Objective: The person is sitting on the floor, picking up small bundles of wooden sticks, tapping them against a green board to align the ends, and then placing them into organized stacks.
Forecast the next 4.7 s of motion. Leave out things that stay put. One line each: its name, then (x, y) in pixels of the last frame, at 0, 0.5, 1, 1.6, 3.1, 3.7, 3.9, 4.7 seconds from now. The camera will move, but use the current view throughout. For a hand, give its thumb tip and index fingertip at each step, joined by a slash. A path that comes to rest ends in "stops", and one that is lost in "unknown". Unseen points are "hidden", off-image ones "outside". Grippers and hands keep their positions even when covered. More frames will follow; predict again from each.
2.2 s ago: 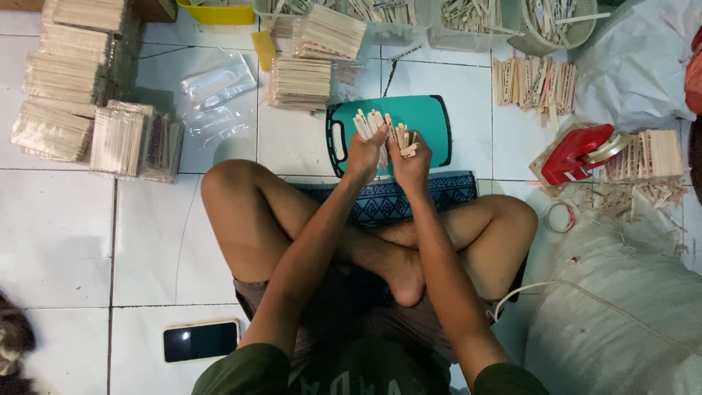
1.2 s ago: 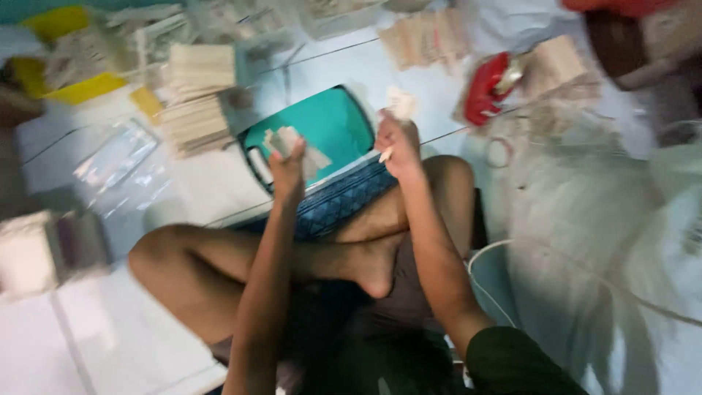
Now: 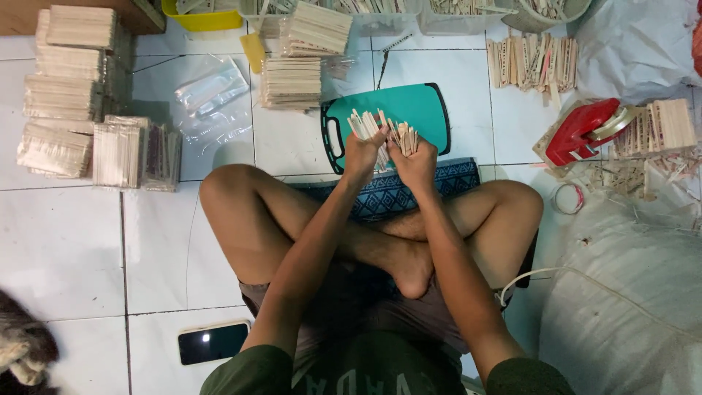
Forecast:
handful of mixed wooden sticks: (406, 138) (419, 128) (400, 129) (412, 131) (423, 138) stops
right hand: (392, 138)/(404, 160) (408, 138)/(409, 131) (396, 139)/(401, 135) (400, 139)/(404, 136) (400, 139)/(404, 135) (401, 140)/(406, 135) (416, 135)/(421, 133) (406, 142)/(409, 136)

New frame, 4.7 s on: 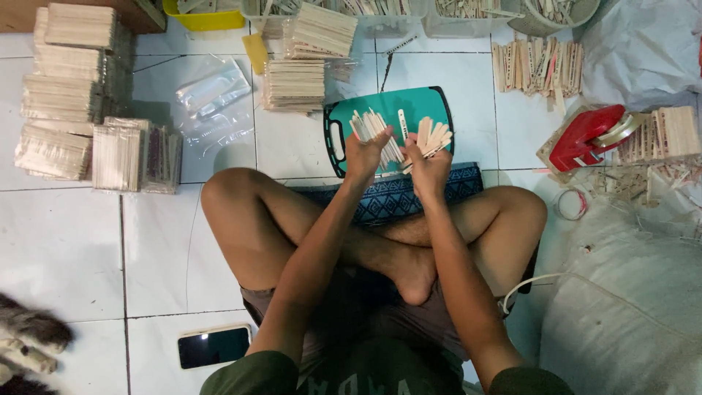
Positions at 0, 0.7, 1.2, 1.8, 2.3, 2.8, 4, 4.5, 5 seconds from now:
bundle of plain wooden sticks: (373, 131) (371, 128) (378, 130) (375, 128) (375, 129) (379, 134) (368, 120) (392, 134) hidden
handful of mixed wooden sticks: (430, 138) (412, 144) (421, 129) (418, 139) (416, 144) (428, 131) (415, 136) (436, 179) (436, 179)
left hand: (392, 126)/(382, 121) (392, 130)/(384, 122) (398, 132)/(394, 126) (400, 130)/(388, 124) (399, 130)/(392, 123) (400, 138)/(393, 129) (387, 123)/(377, 116) (409, 136)/(410, 136) (409, 136)/(402, 142)
right hand: (409, 141)/(411, 135) (400, 137)/(399, 148) (415, 134)/(411, 136) (396, 140)/(402, 136) (401, 142)/(404, 148) (423, 137)/(421, 137) (411, 140)/(413, 143) (436, 138)/(448, 124) (374, 115)/(374, 112)

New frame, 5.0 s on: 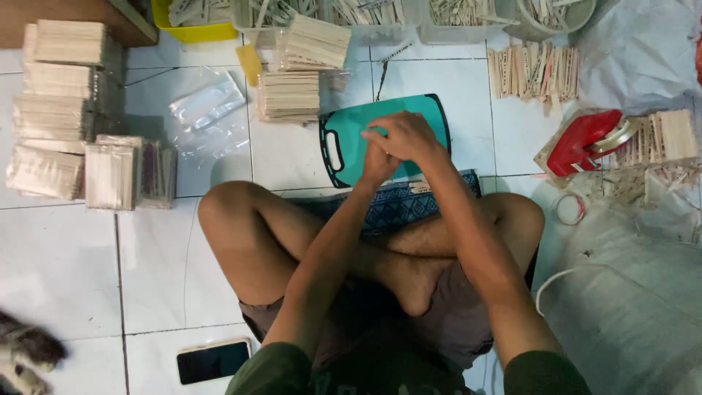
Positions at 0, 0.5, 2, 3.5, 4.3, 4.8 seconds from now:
bundle of plain wooden sticks: hidden hidden (370, 141) (373, 154) (372, 150) (372, 158)
clear plastic bag: (214, 140) (214, 140) (214, 140) (213, 153) (305, 182) (328, 181)
left hand: (404, 150)/(398, 156) (409, 147)/(406, 146) (387, 130)/(376, 133) (248, 161)/(244, 144) (307, 166)/(307, 143) (333, 173)/(336, 172)
right hand: (370, 130)/(370, 126) (356, 133)/(363, 96) (378, 164)/(386, 131) (372, 168)/(362, 147) (366, 166)/(363, 160) (370, 170)/(367, 150)

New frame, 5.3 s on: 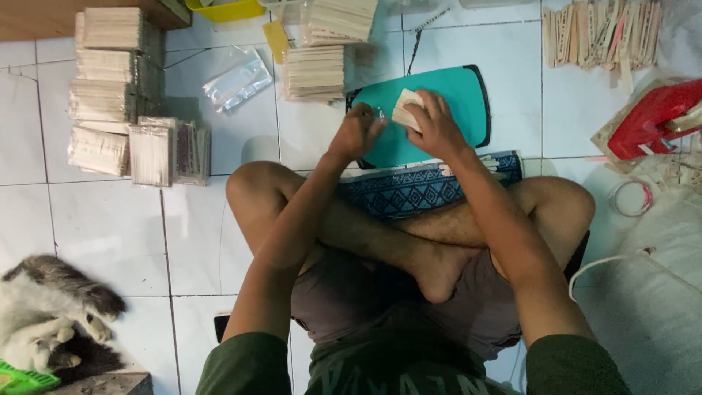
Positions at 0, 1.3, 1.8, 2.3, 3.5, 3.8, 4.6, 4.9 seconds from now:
bundle of plain wooden sticks: (409, 110) (406, 115) (401, 119) (399, 121) (394, 131) stops
clear plastic bag: (373, 126) (377, 135) (380, 135) (375, 128) (370, 131) (375, 133) (359, 132) (364, 134)
left hand: (382, 122)/(377, 132) (376, 131)/(375, 118) (376, 127)/(376, 119) (379, 124)/(380, 119) (379, 116)/(379, 117) (387, 121)/(384, 125) (378, 151)/(380, 114) (389, 156)/(383, 112)
right hand: (406, 121)/(403, 105) (403, 129)/(410, 121) (399, 134)/(406, 126) (397, 136)/(403, 128) (395, 146)/(401, 138) (393, 149)/(399, 141) (396, 154)/(397, 112) (407, 138)/(408, 102)

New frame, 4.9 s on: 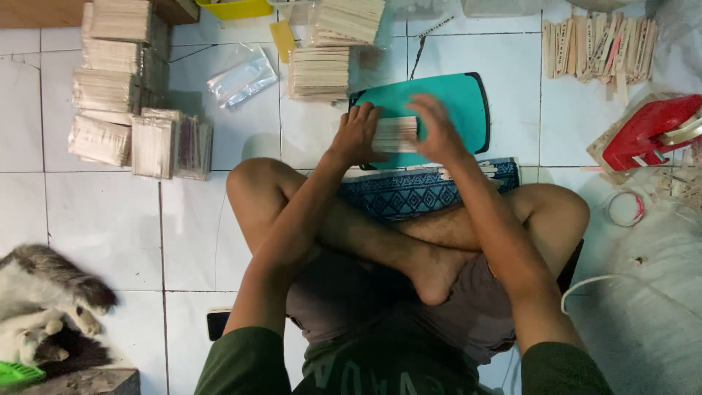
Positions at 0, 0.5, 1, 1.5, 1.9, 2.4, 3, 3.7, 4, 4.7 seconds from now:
bundle of plain wooden sticks: (392, 134) (390, 126) (391, 128) (385, 131) (386, 129) (382, 127) (380, 133) (366, 129) (368, 129) (376, 125)
clear plastic bag: (360, 134) (373, 127) (373, 130) (369, 133) (369, 132) (370, 130) (376, 134) (371, 130) (375, 128) (382, 126)
left hand: (384, 157)/(380, 112) (390, 146)/(385, 112) (384, 154)/(382, 115) (385, 151)/(381, 117) (379, 149)/(379, 114) (384, 147)/(383, 111) (398, 153)/(387, 102) (405, 156)/(391, 102) (413, 155)/(392, 97) (416, 148)/(398, 97)
right hand: (402, 139)/(404, 103) (405, 132)/(409, 119) (404, 124)/(409, 112) (399, 131)/(407, 117) (405, 139)/(402, 116) (396, 140)/(390, 119) (428, 110)/(429, 100) (410, 113)/(406, 103) (424, 111)/(421, 98) (415, 144)/(412, 124)

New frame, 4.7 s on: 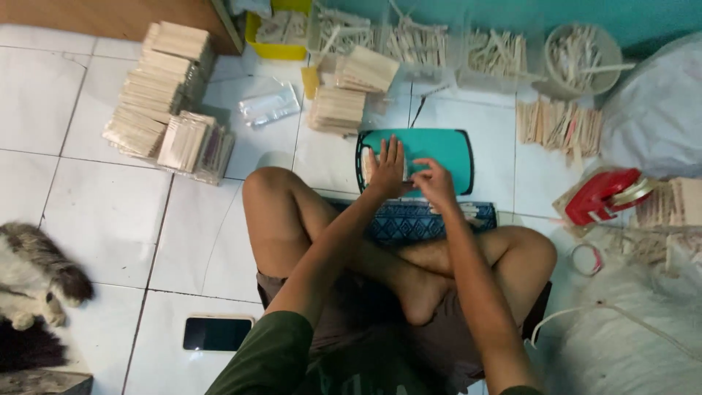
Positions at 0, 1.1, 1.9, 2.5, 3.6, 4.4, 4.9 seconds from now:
bundle of plain wooden sticks: (378, 165) (336, 103) (335, 95) stops
handful of mixed wooden sticks: (463, 211) (449, 207) (547, 142) hidden hidden hidden hidden
clear plastic bag: (384, 166) (344, 108) (343, 97) stops
bunch of printed wooden sticks: (533, 122) (533, 122) (533, 122) (548, 93) (462, 133) (422, 149) (417, 148)
left hand: (412, 186)/(401, 142) (350, 124)/(358, 107) (370, 130)/(373, 114) (380, 140)/(386, 124) (418, 142)/(414, 119) (416, 139)/(408, 131) (411, 133)/(397, 132)
right hand: (415, 177)/(412, 162) (453, 218)/(452, 199) (529, 137)/(543, 143) (524, 110)/(563, 101) (433, 140)/(458, 129) (407, 158)/(407, 152) (408, 158)/(418, 174)

